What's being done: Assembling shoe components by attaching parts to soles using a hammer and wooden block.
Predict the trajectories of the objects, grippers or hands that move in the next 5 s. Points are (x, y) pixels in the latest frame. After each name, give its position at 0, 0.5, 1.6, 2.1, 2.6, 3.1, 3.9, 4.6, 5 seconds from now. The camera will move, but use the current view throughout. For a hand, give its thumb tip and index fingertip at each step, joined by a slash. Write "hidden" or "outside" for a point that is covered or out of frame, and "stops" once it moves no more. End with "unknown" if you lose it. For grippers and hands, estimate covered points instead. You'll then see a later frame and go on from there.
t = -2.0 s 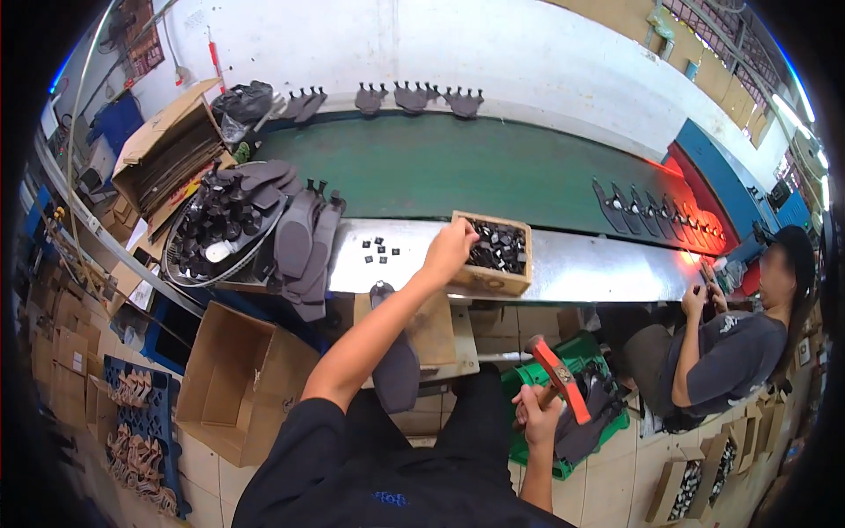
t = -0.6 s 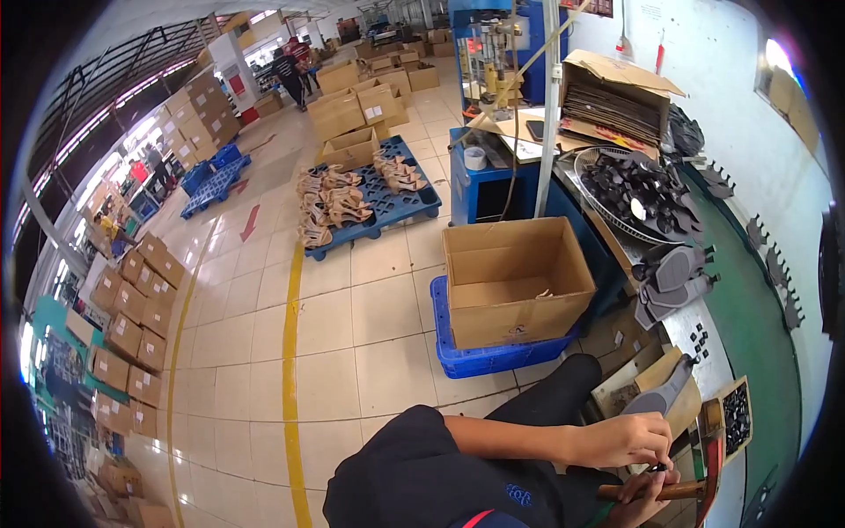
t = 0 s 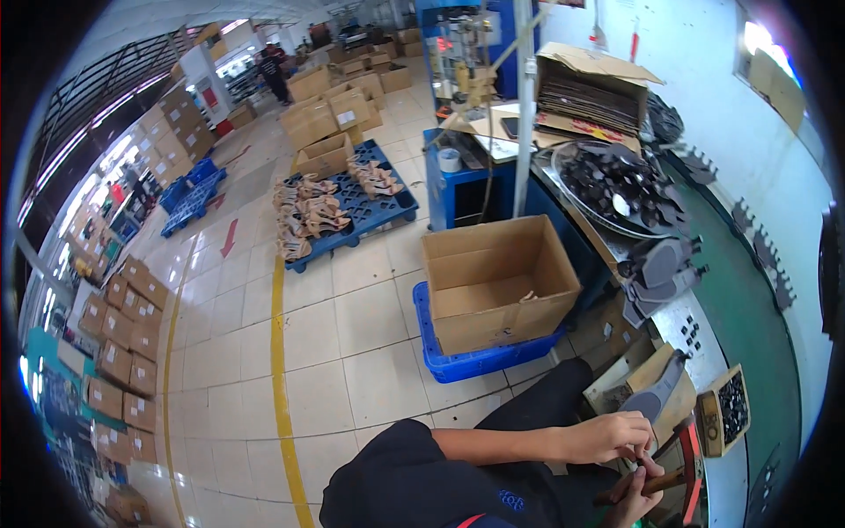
red-headed hammer with wooden handle: (671, 480) (702, 403) (683, 358) (684, 364) (693, 387) (710, 389) (716, 398) (660, 393) (652, 399)
dark gray heeled shoe sole: (656, 392) (637, 390) (628, 408) (626, 413) (633, 411) (633, 410) (632, 411) (622, 460) (633, 466)
small black heel tip: (636, 461) (679, 394) hidden hidden (676, 365) (673, 366) (667, 370) (649, 433) (656, 444)
left hand: (631, 459)/(633, 453) (674, 363)/(680, 318) (671, 370)/(674, 360) (671, 372)/(673, 365) (673, 374)/(680, 370) (665, 379)/(679, 352) (653, 385)/(676, 328) (642, 443)/(640, 446) (642, 459)/(637, 463)
right hand: (642, 466)/(642, 455) (679, 402)/(683, 396) (679, 372)/(685, 367) (675, 375)/(679, 376) (677, 406)/(705, 387) (689, 412)/(718, 392) (695, 417)/(723, 395) (654, 417)/(669, 397) (675, 454)/(655, 435)

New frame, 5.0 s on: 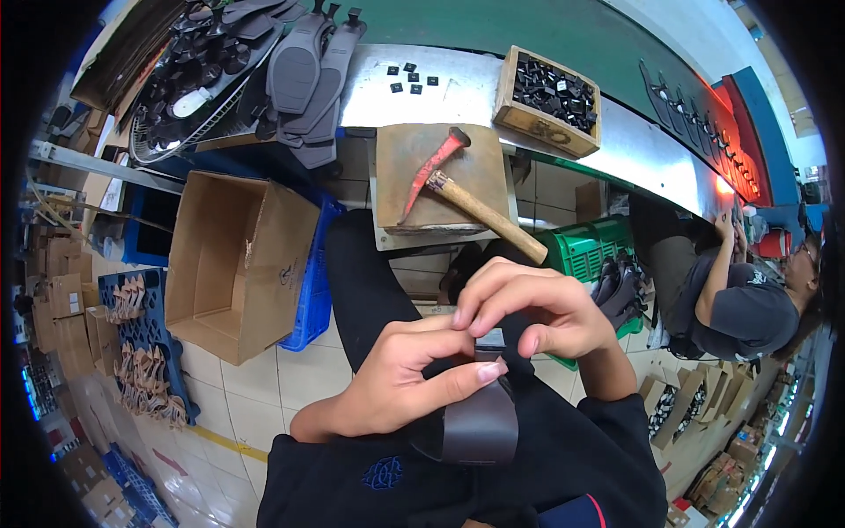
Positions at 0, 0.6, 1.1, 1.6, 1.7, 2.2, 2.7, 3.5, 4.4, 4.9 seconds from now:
dark gray heeled shoe sole: (479, 409) (503, 421) (517, 291) (592, 288) (589, 294) (600, 288) (600, 288) hidden hidden hidden
square wooden block: (441, 177) (441, 177) (441, 177) (441, 177) (441, 177) (420, 180) (433, 199) (455, 191) (439, 187) (440, 189)
off-white square-topped stool: (438, 231) (438, 231) (438, 231) (438, 231) (438, 231) (446, 226) (446, 213) (418, 212) (443, 236) (474, 239)
small black heel tip: (490, 339) (517, 349) (516, 212) hidden hidden hidden hidden hidden hidden hidden
left hand: (489, 375)/(493, 365) (510, 381)/(526, 392) (508, 224)/(503, 170) (314, 164)/(318, 156) (314, 174)/(321, 166) (363, 196)/(368, 189) (376, 208)/(390, 210) (383, 203)/(398, 207) (368, 173)/(399, 166) (353, 182)/(380, 168)
right hand: (529, 361)/(475, 330) (558, 333)/(485, 361) (527, 319)/(518, 295) (608, 271)/(610, 271) (609, 272)/(615, 271) (490, 176)/(490, 187) (503, 200)/(497, 219) (456, 255)/(472, 225) (461, 255)/(471, 237) (629, 204)/(623, 200)

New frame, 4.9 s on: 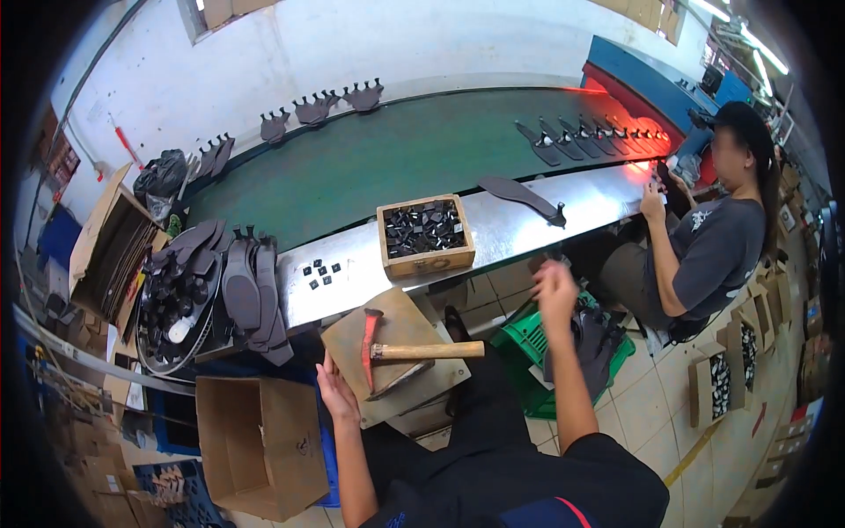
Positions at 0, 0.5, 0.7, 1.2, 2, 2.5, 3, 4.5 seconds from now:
red-headed hammer with wooden handle: (400, 351) (400, 351) (400, 351) (415, 350) (557, 355) (530, 344) (452, 330) (375, 309)
dark gray heeled shoe sole: (523, 198) (575, 169) (425, 354) (367, 462) (397, 385) (397, 385) (397, 385) (419, 381)
small black heel tip: hidden hidden hidden hidden hidden (411, 282) (396, 355) (374, 329)
left hand: (311, 369)/(329, 350) (342, 406)/(298, 389) (432, 401)/(378, 372) (326, 438)/(302, 405) (403, 236)/(405, 229) (405, 287)/(408, 273) (385, 355)/(364, 337) (379, 338)/(368, 326)
right hand: (536, 270)/(531, 269) (524, 183)/(527, 169) (469, 361)/(449, 363) (435, 366)/(431, 343) (534, 367)/(528, 385) (492, 358)/(485, 339) (411, 357)/(405, 347) (385, 328)/(376, 317)

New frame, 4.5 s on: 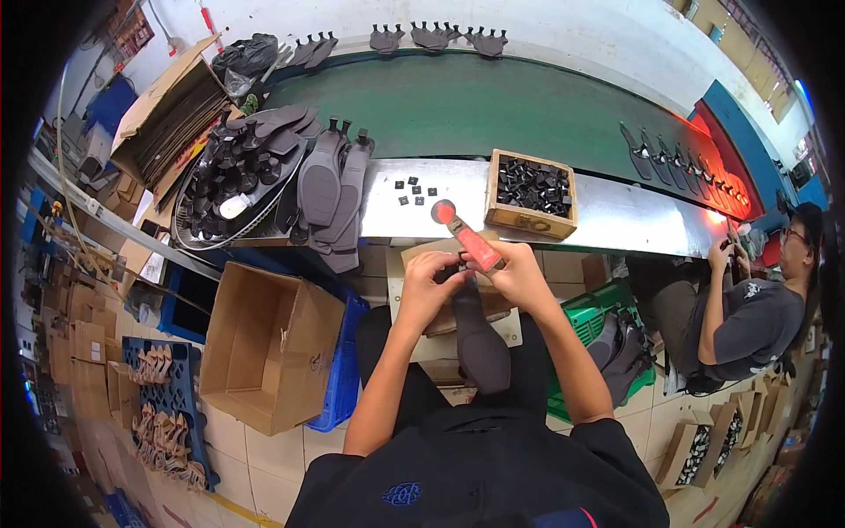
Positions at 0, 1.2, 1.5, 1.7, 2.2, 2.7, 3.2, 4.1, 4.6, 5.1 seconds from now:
red-headed hammer with wooden handle: (473, 246) (500, 276) (493, 280) (564, 292) (497, 288) (471, 292) (483, 301) stops
dark gray heeled shoe sole: (477, 333) (479, 336) (478, 332) (476, 333) (478, 334) (495, 453) (524, 516) (603, 349) stops
small black heel tip: (462, 265) (463, 264) (464, 267) (461, 268) (471, 313) (484, 382) (536, 446) hidden hidden hidden
left hand: (463, 276)/(455, 261) (465, 278)/(462, 262) (467, 283)/(456, 251) (466, 296)/(419, 227) (464, 295)/(454, 253) (483, 404)/(490, 399) (516, 465)/(525, 461) (313, 130)/(287, 117) (369, 217)/(362, 199) (435, 283)/(437, 265)
right hand: (476, 268)/(471, 255) (506, 318)/(513, 273) (499, 316)/(505, 274) (532, 337)/(547, 289) (510, 327)/(515, 287) (491, 321)/(472, 295) (542, 462)/(525, 428) (614, 333)/(606, 332) (598, 316)/(594, 317) (541, 194)/(544, 192)

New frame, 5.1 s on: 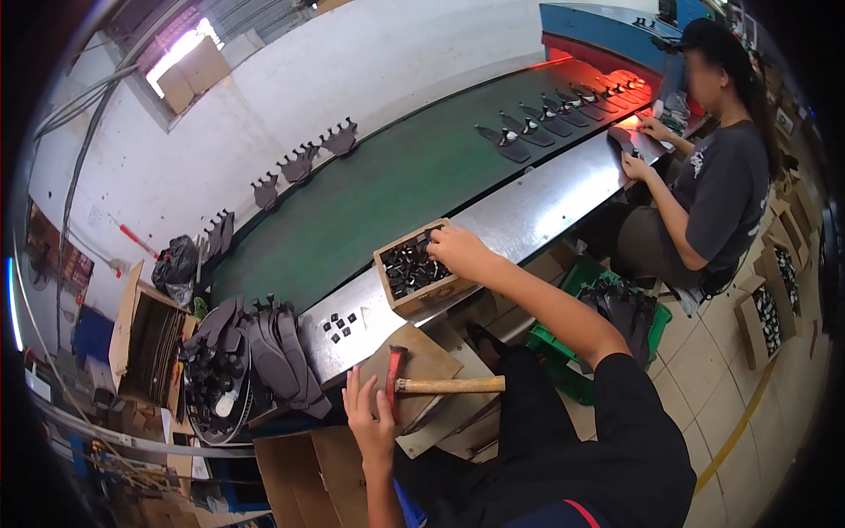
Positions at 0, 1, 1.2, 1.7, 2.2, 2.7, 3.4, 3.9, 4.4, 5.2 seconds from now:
red-headed hammer with wooden handle: (422, 385) (407, 362) (425, 367) (507, 349) (508, 371) (517, 373) (494, 373) (532, 393) (547, 393) (543, 394)
small black heel tip: (429, 239) (374, 394) (363, 416) (383, 436) (445, 431) (455, 431) (448, 404) hidden hidden hidden
left hand: (380, 395)/(375, 380) (366, 402)/(375, 385) (346, 424)/(359, 408) (368, 445)/(379, 427) (453, 444)/(432, 429) (463, 441)/(438, 427) (448, 404)/(441, 390) (413, 348)/(385, 338) (436, 357)/(406, 338) (434, 359)/(412, 340)
right hand: (432, 259)/(433, 255) (430, 390)/(420, 368) (446, 395)/(438, 372) (488, 363)/(447, 364) (480, 423)/(447, 398) (465, 434)/(462, 413) (467, 414)/(456, 388) (517, 403)/(510, 403) (537, 385)/(528, 387) (534, 383)/(525, 386)

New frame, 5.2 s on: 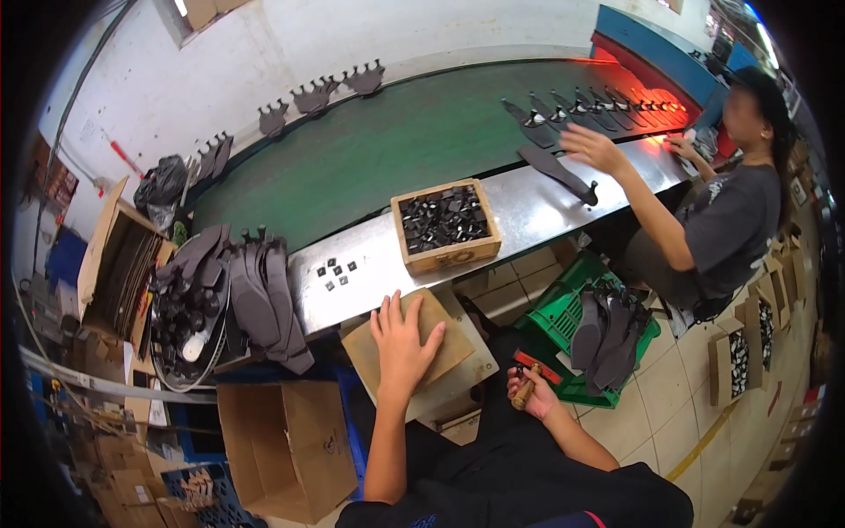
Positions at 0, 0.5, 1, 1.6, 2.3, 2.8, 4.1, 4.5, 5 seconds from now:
red-headed hammer with wooden handle: (529, 380) (522, 377) (523, 378) (527, 374) (429, 290) (406, 304) (403, 315) (427, 320) (431, 334)
dark gray heeled shoe sole: (558, 173) (547, 168) (575, 183) (453, 418) (446, 376) (446, 389) stops
left hand: (440, 325)/(420, 300) (569, 205)/(554, 178) (582, 211)/(571, 203) (440, 352)/(468, 335) (409, 327)/(404, 314) (411, 331)/(409, 313) (414, 329)/(407, 316) (414, 332)/(412, 317) (416, 336)/(409, 316)
right hand: (524, 368)/(515, 369) (511, 372)/(498, 372) (514, 370)/(501, 369) (516, 369)/(506, 370) (426, 321)/(425, 314) (415, 322)/(414, 313) (419, 323)/(410, 316) (445, 356)/(432, 314) (449, 366)/(436, 329)

